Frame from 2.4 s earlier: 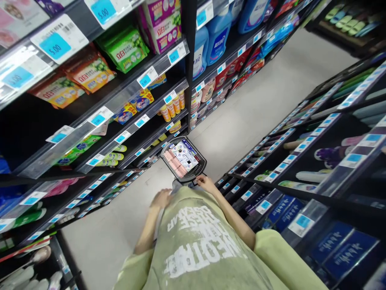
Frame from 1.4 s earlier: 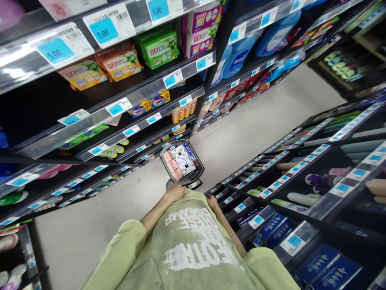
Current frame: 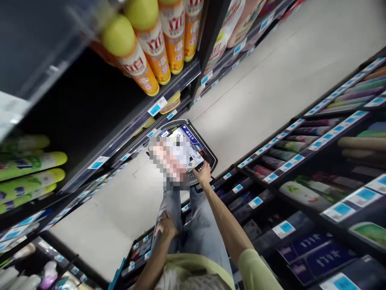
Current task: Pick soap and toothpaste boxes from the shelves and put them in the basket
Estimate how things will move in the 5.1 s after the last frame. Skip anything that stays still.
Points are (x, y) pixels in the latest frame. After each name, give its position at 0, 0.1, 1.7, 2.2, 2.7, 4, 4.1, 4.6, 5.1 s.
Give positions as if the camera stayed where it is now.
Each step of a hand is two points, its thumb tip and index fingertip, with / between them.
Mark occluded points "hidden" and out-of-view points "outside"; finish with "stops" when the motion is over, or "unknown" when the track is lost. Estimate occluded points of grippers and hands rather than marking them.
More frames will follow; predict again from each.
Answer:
white and blue Safeguard soap box: (198, 167) (197, 163) hidden (154, 283) outside hidden hidden hidden hidden

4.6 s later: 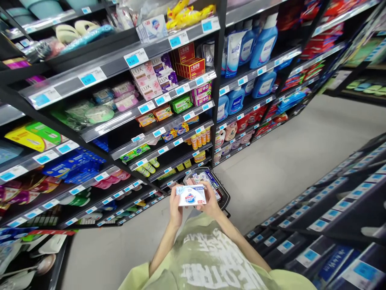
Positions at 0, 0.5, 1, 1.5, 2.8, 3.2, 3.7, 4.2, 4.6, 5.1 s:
white and blue Safeguard soap box: (191, 196) (198, 196) (205, 196) (197, 195) (217, 190) (215, 190) stops
left hand: (179, 194)/(183, 189) (187, 197)/(190, 191) (205, 216)/(190, 184) (203, 209)/(184, 181) (204, 200)/(203, 194) (202, 199)/(201, 197) (199, 198)/(200, 196) stops
right hand: (197, 210)/(197, 186) (199, 205)/(196, 187) (210, 182)/(192, 181) (209, 183)/(194, 180) (231, 180)/(205, 175) (229, 181)/(205, 176) stops

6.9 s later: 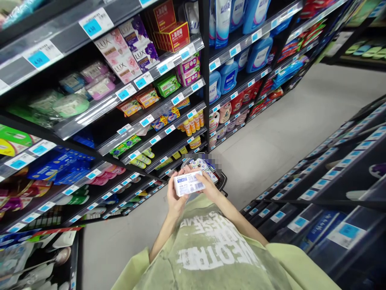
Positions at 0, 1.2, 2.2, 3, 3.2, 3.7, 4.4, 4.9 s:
left hand: (187, 194)/(177, 172) (188, 184)/(177, 171) (190, 185)/(177, 172) (189, 184)/(177, 172) (190, 184)/(177, 172) (189, 184)/(177, 172) (186, 184)/(171, 175) (190, 186)/(183, 173)
right hand: (196, 174)/(192, 170) (191, 178)/(192, 175) (197, 172)/(192, 174) (197, 172)/(192, 175) (196, 172)/(192, 175) (197, 172)/(192, 176) (192, 172)/(191, 171) (186, 192)/(189, 165)

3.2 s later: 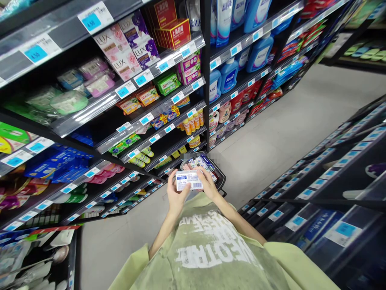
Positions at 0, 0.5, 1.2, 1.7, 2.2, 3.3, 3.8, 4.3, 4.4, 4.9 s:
white and blue Safeguard soap box: (189, 180) (189, 180) (183, 180) (188, 176) (204, 174) (203, 176) (202, 175) (195, 179) (189, 181) (180, 182)
left hand: (189, 183)/(177, 171) (189, 183)/(177, 170) (185, 183)/(170, 174) (190, 185)/(182, 172) (197, 188)/(189, 176) (194, 188)/(193, 177) (193, 186)/(192, 177) (194, 186)/(187, 174) (195, 187)/(185, 173) (179, 183)/(179, 174)
right hand: (196, 171)/(192, 174) (197, 171)/(192, 175) (192, 171)/(191, 170) (186, 191)/(189, 164) (215, 165)/(196, 164) (215, 165)/(196, 165) (213, 165)/(195, 164) (207, 176)/(188, 166) (198, 187)/(187, 165) (187, 185)/(189, 174)

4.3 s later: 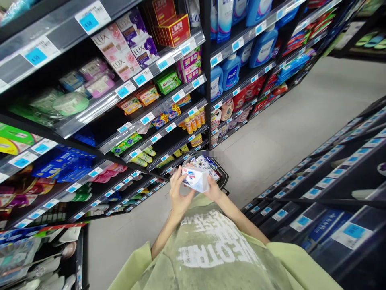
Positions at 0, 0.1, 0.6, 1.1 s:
white and blue Safeguard soap box: (195, 179) (190, 181) (181, 182) (183, 180)
left hand: (195, 185)/(187, 174) (196, 186)/(185, 173) (180, 183)/(180, 174) (186, 186)/(177, 170)
right hand: (208, 176)/(189, 166) (198, 187)/(188, 165) (188, 185)/(190, 173) (191, 178)/(190, 171)

